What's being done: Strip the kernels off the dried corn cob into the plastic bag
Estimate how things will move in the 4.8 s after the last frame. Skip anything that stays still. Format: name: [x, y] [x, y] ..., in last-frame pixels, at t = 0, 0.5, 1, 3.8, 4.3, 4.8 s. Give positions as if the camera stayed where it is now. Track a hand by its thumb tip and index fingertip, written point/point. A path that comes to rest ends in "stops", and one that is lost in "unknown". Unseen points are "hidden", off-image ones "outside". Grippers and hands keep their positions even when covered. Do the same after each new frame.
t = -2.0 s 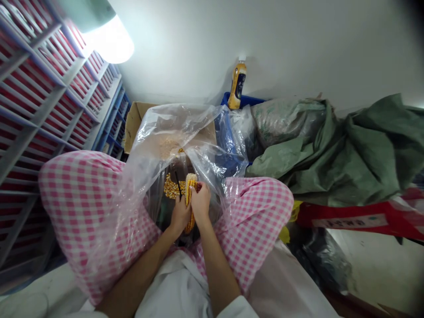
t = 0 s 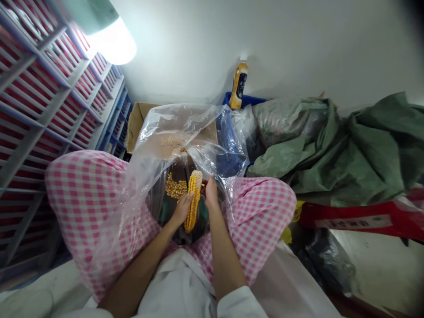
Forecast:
dried yellow corn cob: [193, 201] [192, 203] hidden [183, 195] [179, 194] [184, 194]
orange-handled screwdriver: [203, 184] hidden hidden hidden [196, 200] hidden
right hand: [213, 174]/[197, 182] [203, 176]/[196, 188] [198, 183]/[190, 192] [192, 197]/[188, 208] [202, 197]/[192, 199] [191, 204]/[186, 207]

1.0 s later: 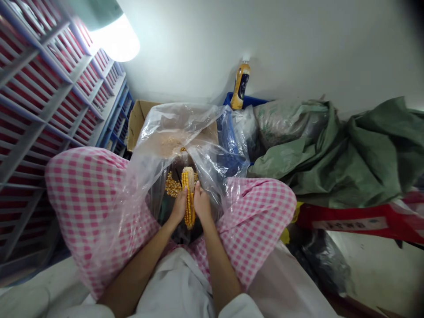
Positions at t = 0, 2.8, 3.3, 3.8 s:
right hand: [199, 182]/[190, 191] [193, 196]/[188, 207] [203, 197]/[193, 198] [191, 203]/[187, 206]

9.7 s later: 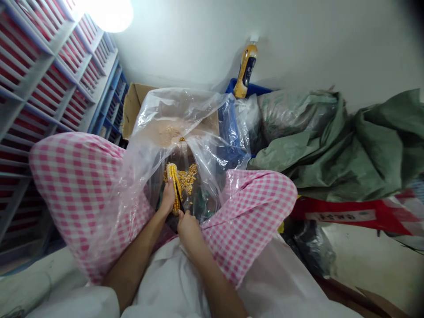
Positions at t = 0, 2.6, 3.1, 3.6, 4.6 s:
orange-handled screwdriver: [181, 209] [185, 213] [184, 211] [188, 202] [188, 199]
right hand: [183, 211]/[184, 216] [184, 205]/[180, 214] [186, 199]/[177, 213] stops

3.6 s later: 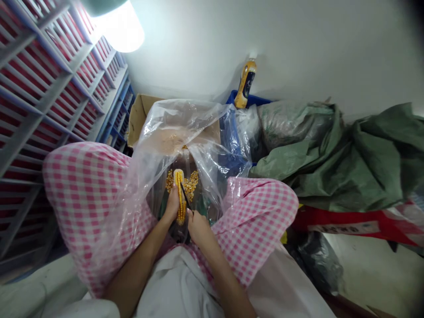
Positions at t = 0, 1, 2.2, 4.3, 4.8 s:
orange-handled screwdriver: [190, 209] [190, 207] [190, 203] [193, 242] [192, 225]
left hand: [175, 184]/[183, 186] [176, 184]/[183, 185] [180, 186]/[184, 191] [171, 182]/[182, 189] [178, 186]/[187, 195]
right hand: [190, 210]/[189, 218] [191, 208]/[190, 218] [188, 203]/[185, 210] [196, 253]/[192, 260] [191, 233]/[192, 237]

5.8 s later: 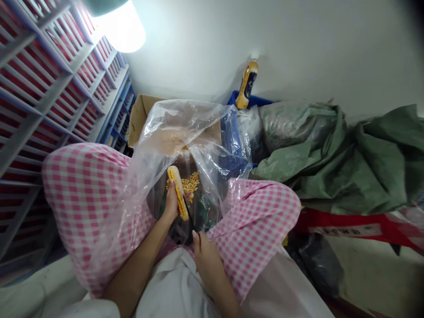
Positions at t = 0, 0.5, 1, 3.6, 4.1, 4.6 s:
dried yellow corn cob: [178, 193] [179, 193] [176, 193] hidden [178, 196] [192, 198]
orange-handled screwdriver: [193, 229] [196, 231] [196, 249] [184, 236] [184, 234] [191, 215]
right hand: [195, 232]/[192, 242] [197, 235]/[194, 243] [199, 261]/[195, 263] [184, 243]/[184, 250] [185, 239]/[179, 249] [191, 218]/[186, 227]

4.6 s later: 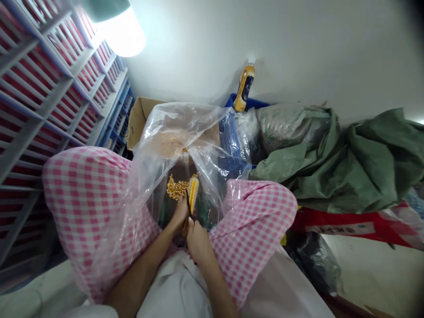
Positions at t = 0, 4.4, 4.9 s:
dried yellow corn cob: [191, 200] [180, 197] [180, 197]
orange-handled screwdriver: [191, 217] [185, 212] [184, 210]
right hand: [191, 220]/[186, 229] [187, 204]/[181, 216] [186, 200]/[180, 211]

